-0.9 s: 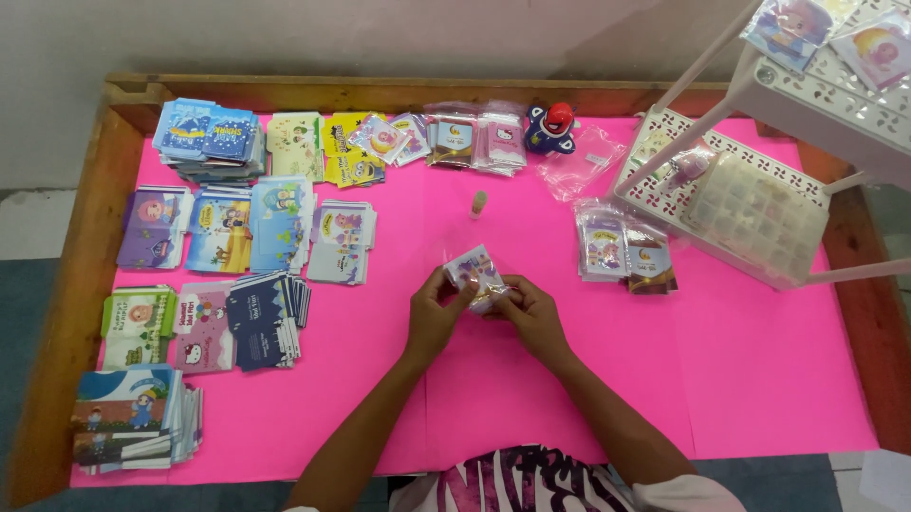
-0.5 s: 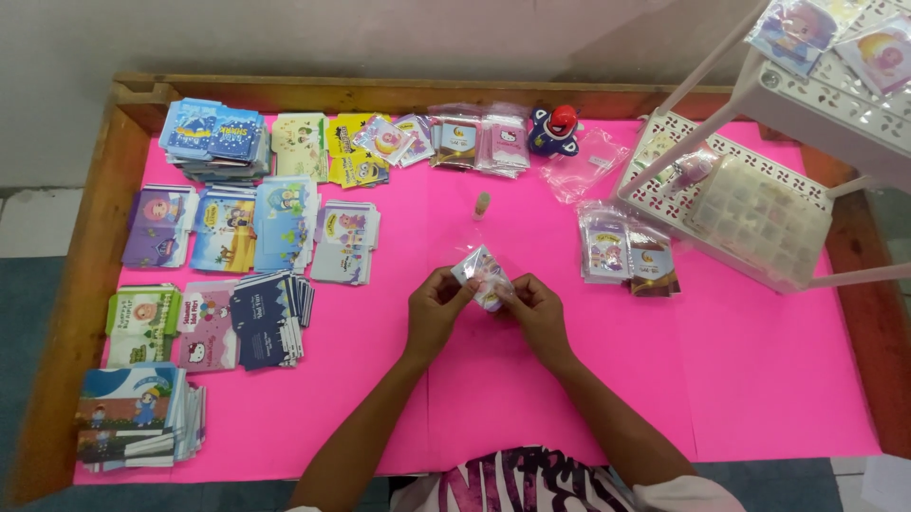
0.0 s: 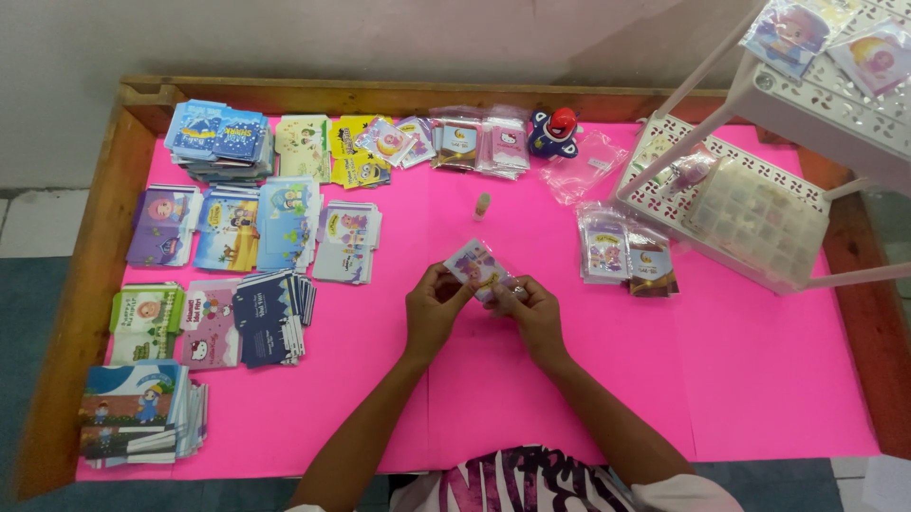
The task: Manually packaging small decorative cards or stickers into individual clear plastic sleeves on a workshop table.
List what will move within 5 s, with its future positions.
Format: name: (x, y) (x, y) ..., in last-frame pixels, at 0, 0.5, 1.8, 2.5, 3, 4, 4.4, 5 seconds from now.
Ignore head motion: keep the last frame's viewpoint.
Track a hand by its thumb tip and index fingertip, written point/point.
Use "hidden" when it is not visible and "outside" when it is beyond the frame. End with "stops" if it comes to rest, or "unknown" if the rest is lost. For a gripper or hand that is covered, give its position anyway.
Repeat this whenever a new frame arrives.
purple cartoon card in clear sleeve: (481, 273) (484, 281) (480, 280) (522, 273) (604, 252) stops
left hand: (480, 284)/(463, 267) (455, 273)/(454, 261) (469, 278)/(464, 280) (507, 291)/(498, 262) (589, 264)/(589, 248) (611, 297)/(607, 288) (624, 398)/(624, 346) (530, 338)/(541, 326)
right hand: (499, 288)/(499, 289) (503, 298)/(507, 281) (491, 289)/(498, 277) (542, 288)/(546, 273) (624, 268)/(627, 258) (656, 301)/(660, 294) (638, 332)/(656, 324) (564, 323)/(576, 302)

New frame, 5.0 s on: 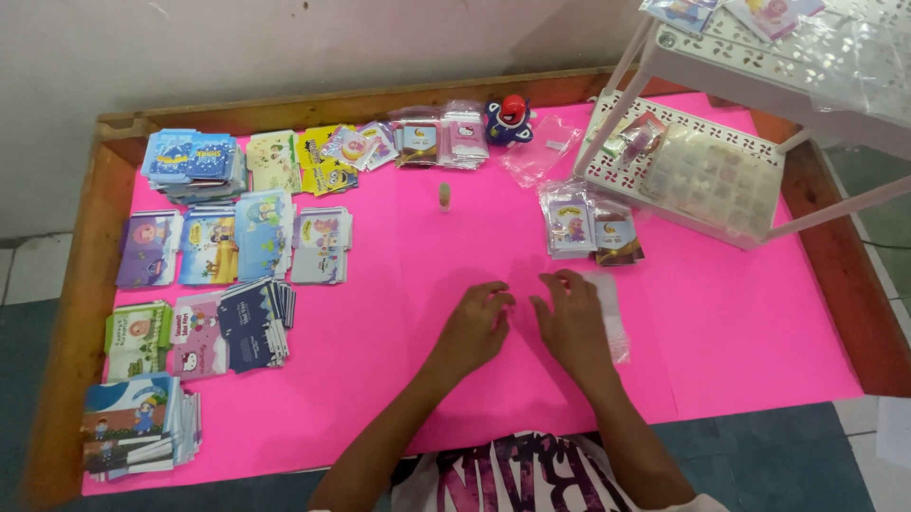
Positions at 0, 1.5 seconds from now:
pale cartoon card with white back: (319, 246) (403, 259)
left hand: (502, 316)/(511, 302) (378, 251)/(381, 247)
right hand: (533, 297)/(544, 276) (448, 323)/(452, 289)

